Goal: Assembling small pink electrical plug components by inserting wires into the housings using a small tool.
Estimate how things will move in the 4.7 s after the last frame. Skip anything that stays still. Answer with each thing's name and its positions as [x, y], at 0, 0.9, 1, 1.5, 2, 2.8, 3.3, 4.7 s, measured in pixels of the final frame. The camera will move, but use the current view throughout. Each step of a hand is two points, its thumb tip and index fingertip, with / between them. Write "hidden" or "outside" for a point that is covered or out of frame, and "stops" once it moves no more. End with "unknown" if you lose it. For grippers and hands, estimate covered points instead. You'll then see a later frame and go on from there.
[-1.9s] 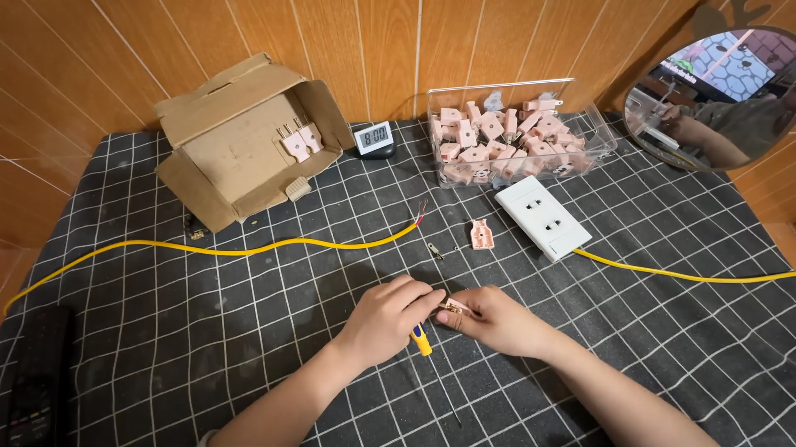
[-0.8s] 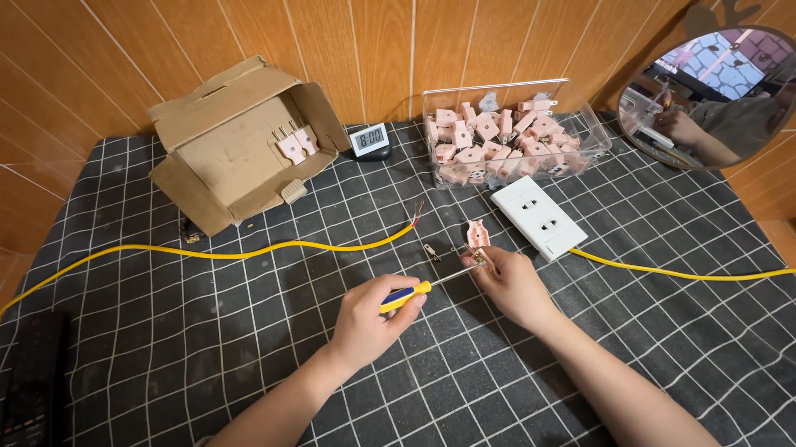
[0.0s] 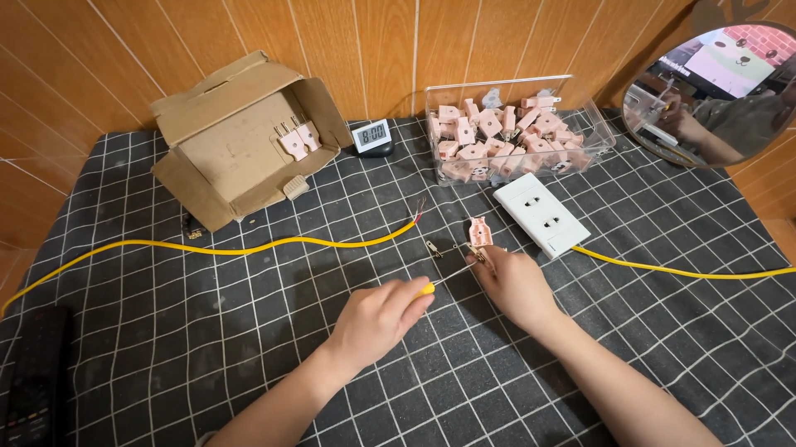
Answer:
yellow and blue screwdriver: [428, 288] [425, 285] [421, 284] [430, 286] [425, 280] [395, 261] [386, 265] [422, 328]
pink plug half with metal prongs: [483, 258] [480, 262] [480, 262] [482, 262] [484, 258] [468, 268] [469, 267] [449, 306]
left hand: [427, 299]/[429, 281] [433, 297]/[429, 268] [420, 290]/[415, 278] [423, 299]/[427, 281] [415, 291]/[431, 282] [400, 264]/[398, 249] [408, 270]/[400, 285] [415, 304]/[431, 301]
right hand: [476, 266]/[484, 265] [469, 266]/[488, 277] [470, 267]/[488, 278] [472, 266]/[488, 278] [476, 266]/[483, 275] [470, 240]/[457, 272] [472, 241]/[455, 270] [431, 292]/[448, 325]

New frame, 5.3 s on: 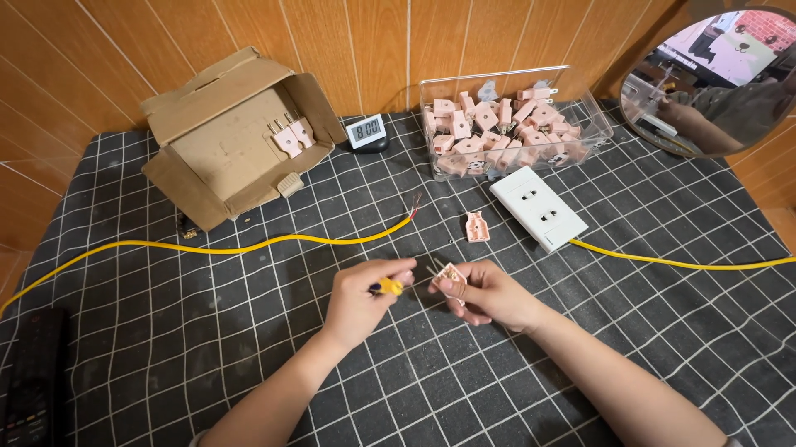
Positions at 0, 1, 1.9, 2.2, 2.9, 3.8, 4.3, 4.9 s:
yellow and blue screwdriver: [394, 287] [392, 247] [405, 274] [416, 266] [421, 269] [419, 273] [418, 273] [400, 251]
pink plug half with metal prongs: [450, 281] [455, 266] [470, 248] [470, 248] [467, 252] [469, 251] [473, 249] [496, 228]
small metal plug prong: [435, 268] [449, 248] [459, 240] [460, 242] [459, 244] [460, 243] [463, 242] [494, 212]
left hand: [407, 281]/[416, 263] [391, 259]/[385, 232] [404, 271]/[405, 267] [405, 274]/[415, 275] [413, 281]/[424, 266] [406, 283]/[418, 279] [411, 280]/[411, 261] [389, 266]/[405, 249]
right hand: [435, 280]/[445, 301] [444, 265]/[442, 262] [457, 248]/[456, 241] [464, 255]/[466, 244] [464, 254]/[463, 248] [464, 255]/[463, 253] [467, 252]/[464, 249] [490, 222]/[481, 223]

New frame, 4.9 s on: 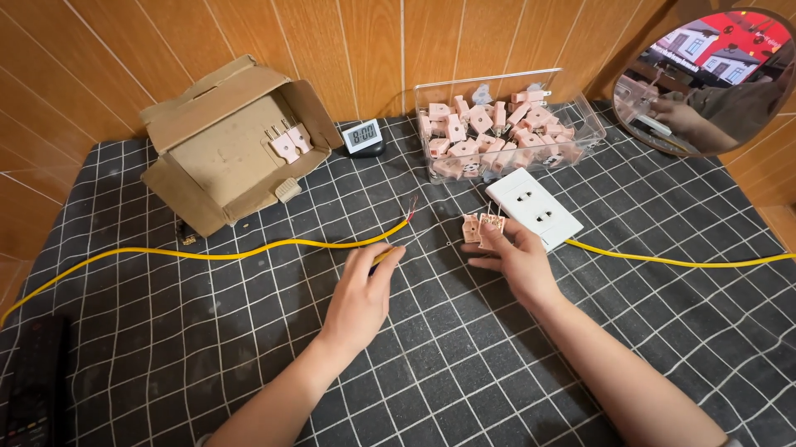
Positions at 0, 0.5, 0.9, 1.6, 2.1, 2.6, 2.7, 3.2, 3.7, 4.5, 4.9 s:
pink plug half with metal prongs: [491, 230] [489, 226] [454, 266] [446, 278] [441, 281] [440, 270] [439, 273] [437, 287] [490, 223] [472, 244] [466, 249]
pink plug cover half: [471, 228] [470, 222] [424, 270] [417, 276] [419, 285] [425, 284] [426, 285] [430, 288] [487, 225] [470, 248] [464, 253]
small metal plug prong: [489, 214] [490, 211] [450, 249] [438, 262] [433, 268] [432, 253] [429, 254] hidden hidden hidden hidden
left hand: [386, 268]/[401, 251] [386, 276]/[392, 260] [409, 280]/[416, 269] [411, 283]/[413, 258] [429, 304]/[418, 262] [428, 302]/[425, 262] [430, 304]/[428, 264] [432, 309]/[437, 268] [393, 279]/[392, 256] [415, 288]/[420, 267] [423, 300]/[426, 288]
right hand: [485, 224]/[477, 224] [489, 221]/[471, 215] [450, 262]/[428, 263] [442, 278]/[429, 282] [433, 284]/[428, 287] [440, 266]/[423, 265] [440, 269]/[421, 266] [428, 294]/[415, 278] [481, 225]/[487, 229] [465, 244]/[455, 240] [461, 245]/[451, 247]

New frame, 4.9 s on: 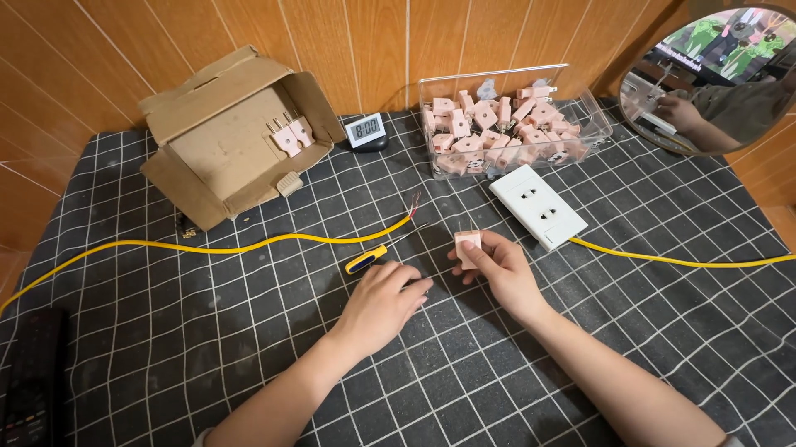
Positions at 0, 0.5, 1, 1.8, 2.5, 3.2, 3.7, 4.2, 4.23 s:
pink plug half with metal prongs: [469, 247] [458, 257] [435, 276] [425, 279] [407, 258] [409, 261] [413, 265] [417, 269] [417, 269]
pink plug cover half: [466, 251] [455, 259] [433, 278] [424, 282] [406, 260] [408, 262] [412, 266] [416, 270] [416, 271]
left hand: [424, 298]/[427, 286] [423, 300]/[422, 293] [426, 288]/[433, 283] [433, 287]/[423, 276] [413, 261]/[412, 255] [416, 266]/[412, 257] [421, 269]/[415, 260] [426, 273]/[420, 263] [426, 275]/[421, 264]
right hand: [464, 243]/[453, 245] [451, 252]/[445, 250] [429, 297]/[424, 273] [429, 305]/[430, 241] [439, 297]/[436, 293] [444, 293]/[447, 289] [451, 291]/[453, 286] stops

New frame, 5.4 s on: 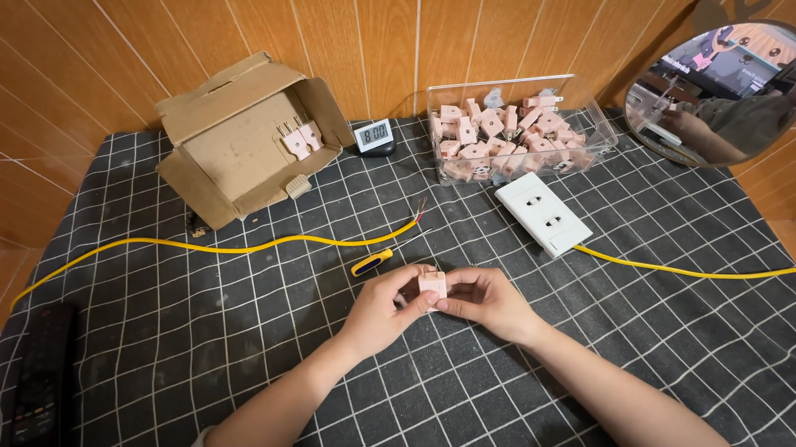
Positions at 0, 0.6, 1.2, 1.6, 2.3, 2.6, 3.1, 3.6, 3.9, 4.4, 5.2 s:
yellow and blue screwdriver: [383, 255] [389, 254] [398, 256] [409, 281] [413, 281] [413, 275] [418, 278] [412, 279] [415, 281] [416, 285] [408, 286]
pink plug half with metal prongs: [432, 286] [475, 240] stops
pink plug cover half: [432, 283] [474, 242] [478, 239] [473, 243] [468, 247] [467, 246] [473, 241] [477, 239] [473, 240] [484, 243] [473, 244]
left hand: [440, 293]/[436, 272] [376, 276]/[381, 246] [399, 266]/[393, 245] [415, 288]/[411, 277] [417, 284]/[418, 281] [412, 284]/[418, 272] [417, 287]/[423, 271] [413, 286]/[415, 271] [416, 290]/[417, 275] [416, 292]/[419, 277] [412, 289]/[423, 281]
right hand: [430, 309]/[424, 292] [472, 249]/[469, 242] [473, 247]/[472, 239] [467, 256]/[468, 243] [461, 263]/[473, 246] [461, 263]/[475, 245] [462, 255]/[474, 242] [467, 248]/[470, 240] [466, 252]/[469, 243] [481, 245]/[477, 242] [466, 258]/[476, 246]

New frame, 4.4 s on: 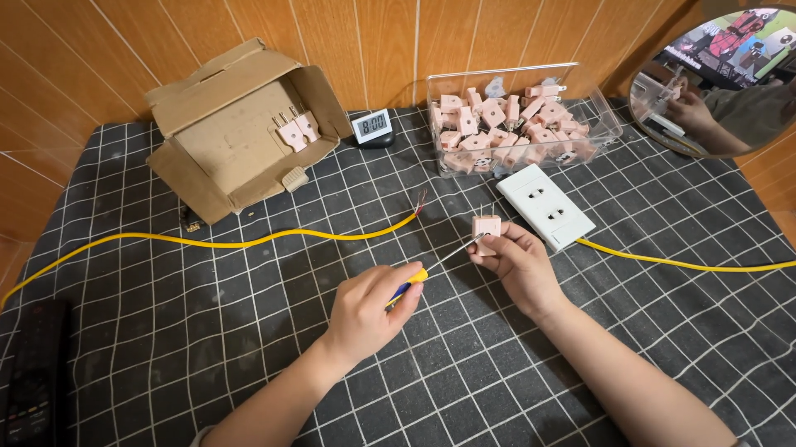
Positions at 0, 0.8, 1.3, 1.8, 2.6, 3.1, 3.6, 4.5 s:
pink plug half with metal prongs: [488, 230] [482, 231] [478, 235] [475, 237] stops
pink plug cover half: [486, 233] [476, 235] [472, 237] [467, 241] stops
right hand: [484, 236]/[479, 232] [469, 249]/[478, 237] [466, 251]/[481, 236] [465, 253]/[474, 243] [463, 254]/[469, 246] stops

